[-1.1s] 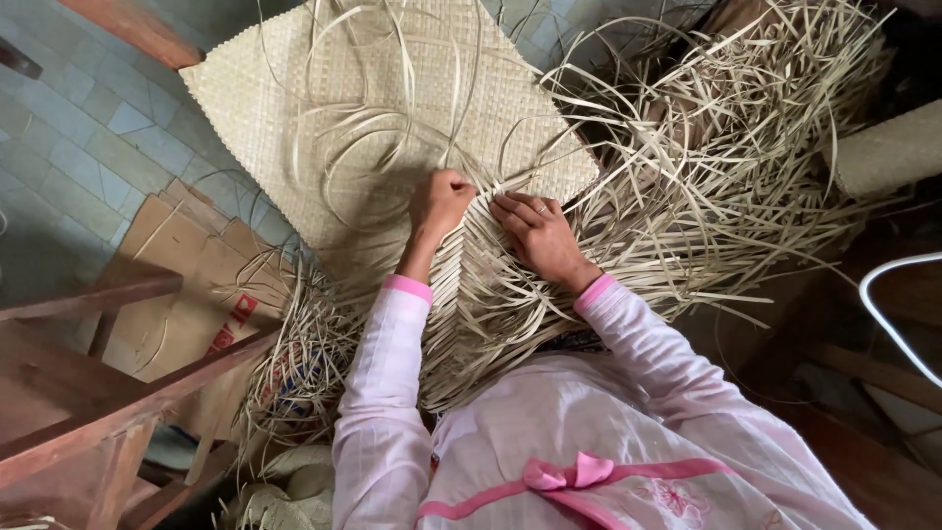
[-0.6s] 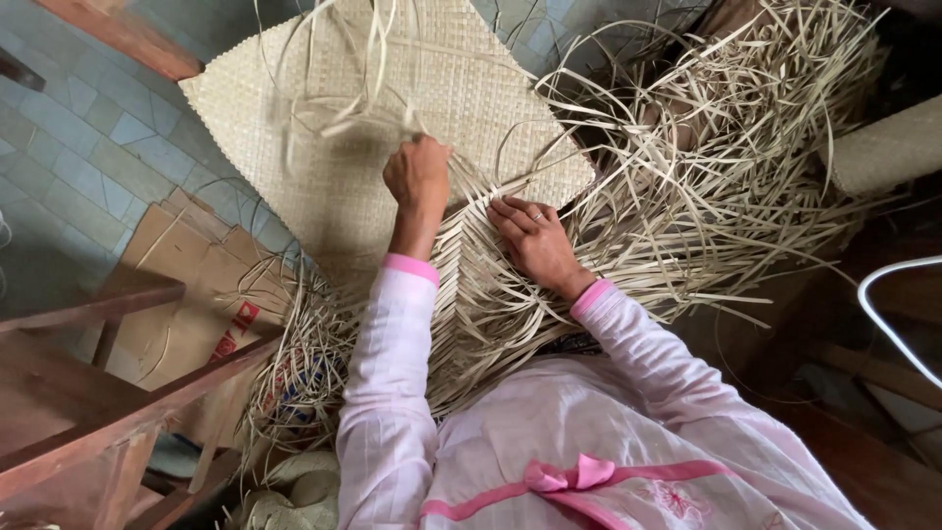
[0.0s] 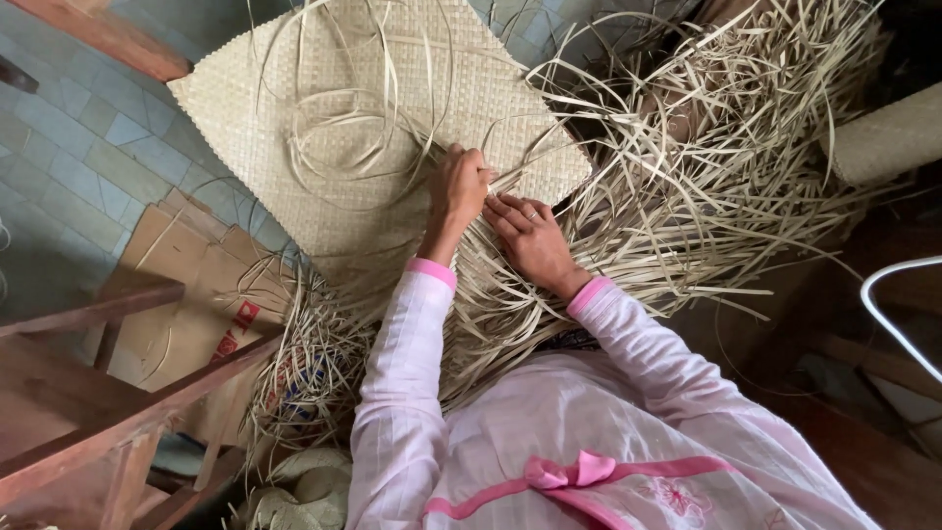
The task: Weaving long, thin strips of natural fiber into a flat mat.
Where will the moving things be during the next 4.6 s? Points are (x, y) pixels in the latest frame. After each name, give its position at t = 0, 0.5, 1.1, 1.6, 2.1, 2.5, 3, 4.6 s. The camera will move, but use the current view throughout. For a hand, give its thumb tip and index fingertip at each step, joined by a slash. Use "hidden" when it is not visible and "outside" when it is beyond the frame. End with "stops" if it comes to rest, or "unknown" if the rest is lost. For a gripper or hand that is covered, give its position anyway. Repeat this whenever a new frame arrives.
long pale fiber strip: hidden hidden hidden (465, 153) (473, 57) (492, 37) (612, 162) (796, 266)
left hand: (490, 172)/(478, 173) (486, 176)/(474, 174) (489, 173)/(475, 172) (472, 134)/(467, 133) (445, 44)/(431, 3) (481, 168)/(477, 170) (491, 197)/(503, 184) (512, 329)/(503, 333)
right hand: (494, 225)/(484, 211) (492, 223)/(486, 208) (494, 227)/(487, 198) (496, 234)/(489, 195) (495, 232)/(487, 191) (494, 229)/(485, 195) (492, 230)/(489, 208) outside/(935, 154)

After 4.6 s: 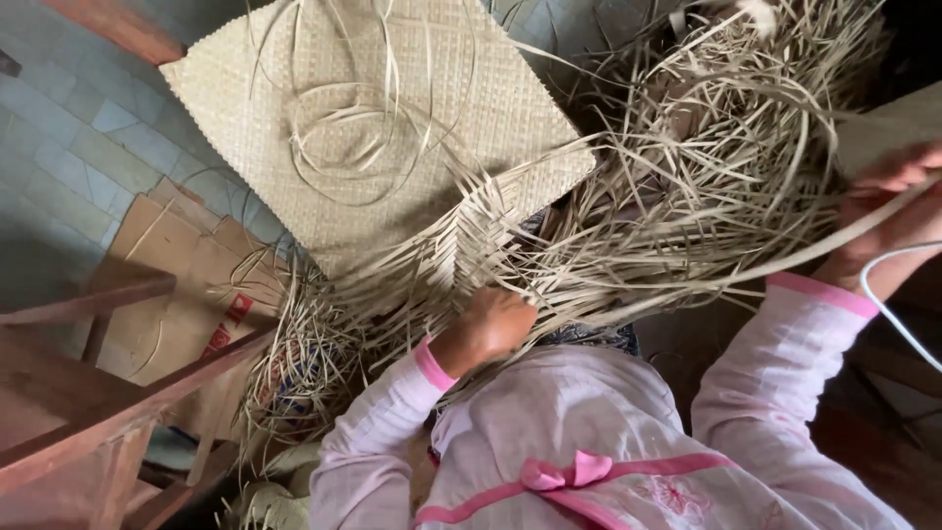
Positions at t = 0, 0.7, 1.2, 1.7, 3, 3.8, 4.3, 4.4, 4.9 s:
long pale fiber strip: (802, 253) (717, 282) (721, 171) (688, 221) (724, 288) (691, 144) (776, 175) (756, 166) (806, 329)
left hand: (515, 318)/(506, 322) (516, 431)/(513, 437) (553, 372)/(626, 293) (677, 270)/(666, 253) (573, 343)/(565, 350) (647, 308)/(643, 315) (483, 214)/(488, 201) (482, 212)/(488, 197) (431, 180)/(417, 156)
right hand: outside (864, 163)/(867, 165) (706, 185)/(689, 171) (658, 235)/(647, 223) (744, 146)/(731, 192) (706, 168)/(709, 151) (772, 181)/(788, 153) (762, 184)/(759, 162) (825, 211)/(818, 193)

